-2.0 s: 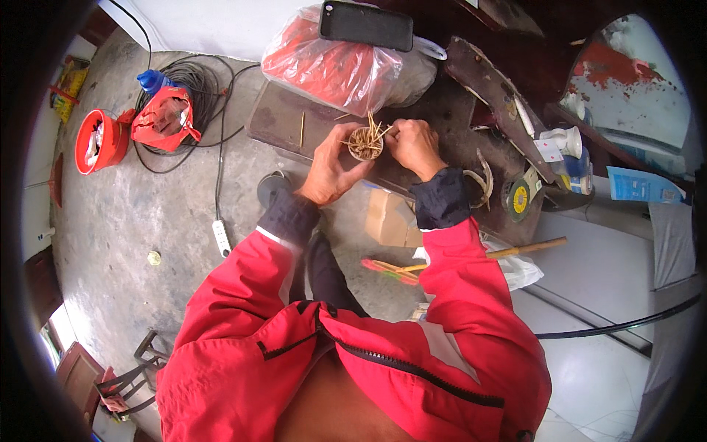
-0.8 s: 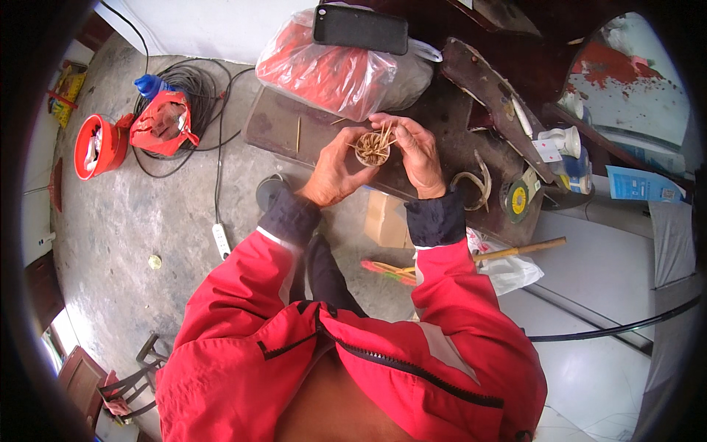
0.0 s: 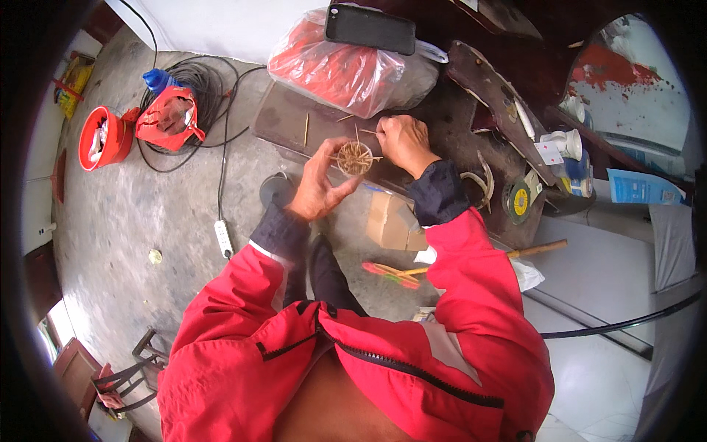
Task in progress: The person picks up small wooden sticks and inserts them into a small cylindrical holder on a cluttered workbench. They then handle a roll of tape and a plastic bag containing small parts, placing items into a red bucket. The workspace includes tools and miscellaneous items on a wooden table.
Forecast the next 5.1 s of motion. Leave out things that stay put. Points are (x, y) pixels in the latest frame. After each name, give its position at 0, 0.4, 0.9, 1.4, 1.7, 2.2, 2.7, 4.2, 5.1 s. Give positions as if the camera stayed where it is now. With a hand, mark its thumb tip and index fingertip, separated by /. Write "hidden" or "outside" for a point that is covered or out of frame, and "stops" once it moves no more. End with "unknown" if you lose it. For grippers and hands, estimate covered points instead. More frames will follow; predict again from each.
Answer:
small cylindrical toothpick holder: (355, 158) (353, 146) (363, 148) (318, 161) (314, 159) (366, 159) (383, 169) (274, 180) (313, 182)
thin wooden toothpick: (370, 131) (412, 128) (379, 143) hidden hidden hidden hidden hidden hidden
thin wooden toothpick: (345, 117) (345, 117) (345, 117) (344, 119) (364, 125) (406, 139) (399, 169) hidden hidden
left hand: (357, 177)/(351, 142) (361, 164)/(350, 132) (369, 165)/(357, 134) (329, 178)/(313, 147) (326, 175)/(311, 144) (372, 177)/(362, 141) (383, 188)/(383, 150) (289, 196)/(277, 162) (319, 203)/(316, 157)
right hand: (381, 133)/(384, 130) (407, 133)/(405, 131) (391, 150)/(389, 145) (352, 126)/(350, 119) (357, 126)/(362, 130) (417, 136)/(414, 133) (418, 150)/(408, 148) (318, 131)/(325, 129) (350, 170)/(346, 159)

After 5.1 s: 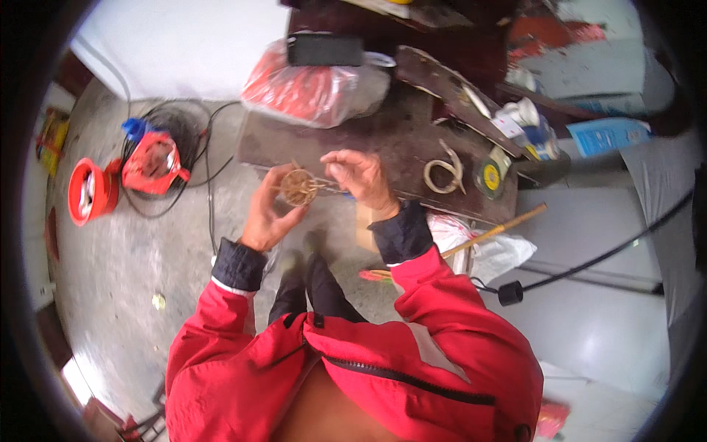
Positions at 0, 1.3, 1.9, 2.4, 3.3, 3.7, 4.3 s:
small cylindrical toothpick holder: (298, 187) (513, 215) (503, 192) stops
coiled beige cable: (443, 173) (443, 173) (443, 173) (441, 175) (419, 217) (389, 257) (319, 277)
left hand: (306, 208)/(297, 169) (405, 266)/(409, 248) (381, 269)/(385, 251) (376, 262)/(379, 246) (382, 230)/(388, 224) (364, 277)/(370, 266) (293, 281)/(304, 275)
right hand: (328, 174)/(323, 166) (493, 206)/(504, 207) (490, 191)/(498, 192) (462, 194)/(462, 190) (430, 228)/(420, 226) (406, 262)/(390, 261) (351, 268)/(340, 270)

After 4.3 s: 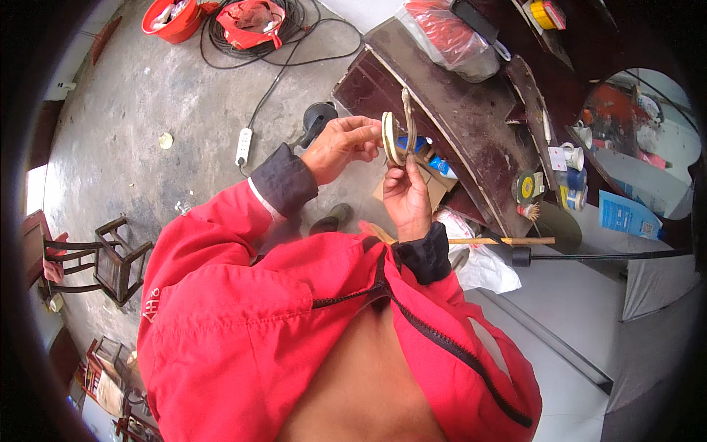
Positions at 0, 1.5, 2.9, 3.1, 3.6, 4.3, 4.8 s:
coiled beige cable: (398, 137) (387, 141) (479, 264) (508, 268) (542, 226) (536, 213) (536, 213)
left hand: (376, 126)/(382, 131) (359, 130)/(363, 141) (327, 172)/(330, 181) (332, 180)/(331, 186) (297, 201)/(299, 202) (310, 194)/(308, 197) (307, 210)/(306, 213)
right hand: (413, 158)/(401, 156) (400, 147)/(388, 142) (461, 260)/(461, 261) (494, 265)/(494, 267) (527, 233)/(528, 233) (519, 244)/(524, 242) (426, 260)/(428, 256)

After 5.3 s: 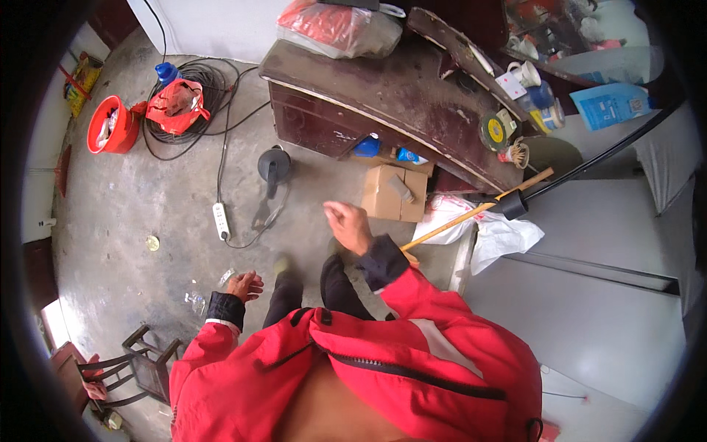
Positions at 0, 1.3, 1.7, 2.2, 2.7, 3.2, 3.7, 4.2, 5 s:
small round clear plastic cup: hidden hidden hidden hidden hidden (448, 106) (454, 120) (441, 100) (351, 138)
left hand: (253, 271)/(258, 278) (269, 280)/(275, 285) (267, 281)/(271, 284) (257, 289)/(260, 292) (261, 280)/(264, 283) (237, 284)/(242, 285) (226, 283)/(230, 284) (233, 275)/(236, 277) (223, 294)/(227, 295)
right hand: (330, 212)/(329, 205) (482, 92)/(485, 91) (471, 90)/(475, 89) (467, 95)/(471, 84) (468, 87)/(475, 80) (433, 99)/(434, 103) (457, 112)/(456, 110) (440, 94)/(443, 91) (335, 144)/(336, 139)

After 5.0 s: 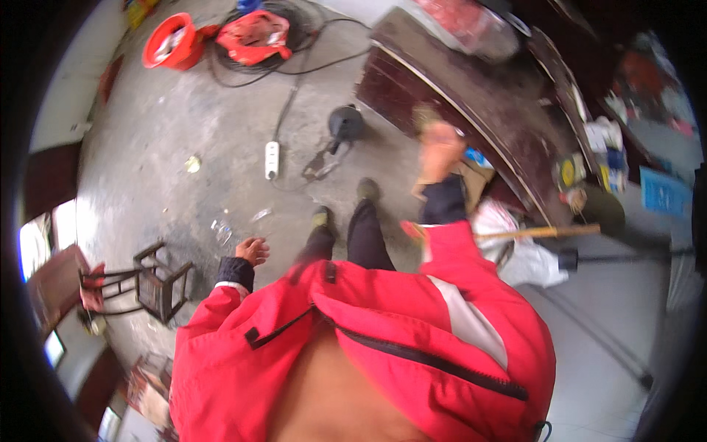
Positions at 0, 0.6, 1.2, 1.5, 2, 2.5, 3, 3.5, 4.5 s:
small round clear plastic cup: (425, 117) (303, 177) stops
left hand: (261, 238)/(265, 239) (278, 235)/(277, 234) (384, 268)/(391, 254) (315, 254)/(315, 254) (242, 269)/(241, 260) (193, 238)/(194, 232) (216, 85)/(220, 84) (248, 47)/(252, 35) (247, 29)/(251, 23)
right hand: (426, 131)/(427, 126) (402, 261)/(407, 264) (401, 258)/(399, 252) (412, 258)/(410, 250) (370, 213)/(368, 203) (318, 160)/(317, 155) (263, 93)/(264, 93) (235, 107)/(237, 106) (244, 49)/(247, 47)

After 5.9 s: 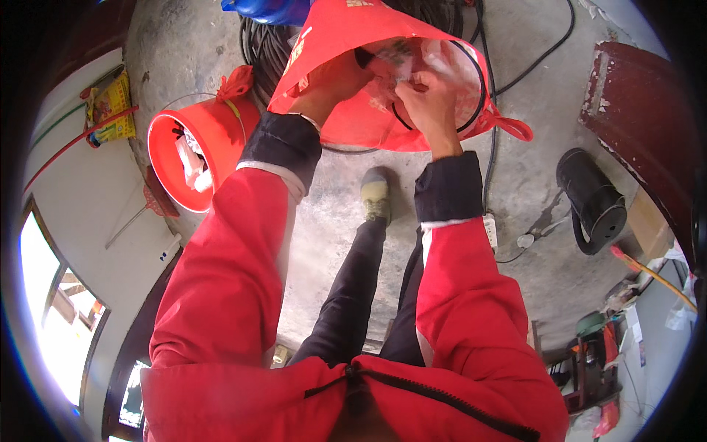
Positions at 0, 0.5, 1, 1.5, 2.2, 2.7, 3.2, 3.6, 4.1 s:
clear plastic bag with green print: (402, 69) (434, 67) (467, 68) (451, 73) (443, 63) (417, 94) (460, 111) (458, 159) (449, 161)
black smartphone: (363, 56) (367, 69) (363, 93) (371, 80) hidden hidden (360, 128) (391, 196) (386, 206)
left hand: (378, 66)/(370, 44) (359, 81)/(363, 39) (338, 115)/(356, 72) (353, 90)/(351, 54) (368, 62)/(372, 47) (360, 102)/(359, 70) (343, 163)/(339, 75) (368, 221)/(399, 145) (364, 236)/(392, 181)
right hand: (400, 87)/(405, 86) (470, 84)/(466, 71) (539, 89)/(531, 69) (553, 112)/(543, 103) (532, 95)/(562, 82) (475, 129)/(485, 117) (545, 193)/(547, 167) (523, 215)/(523, 198) (521, 199)/(521, 163)

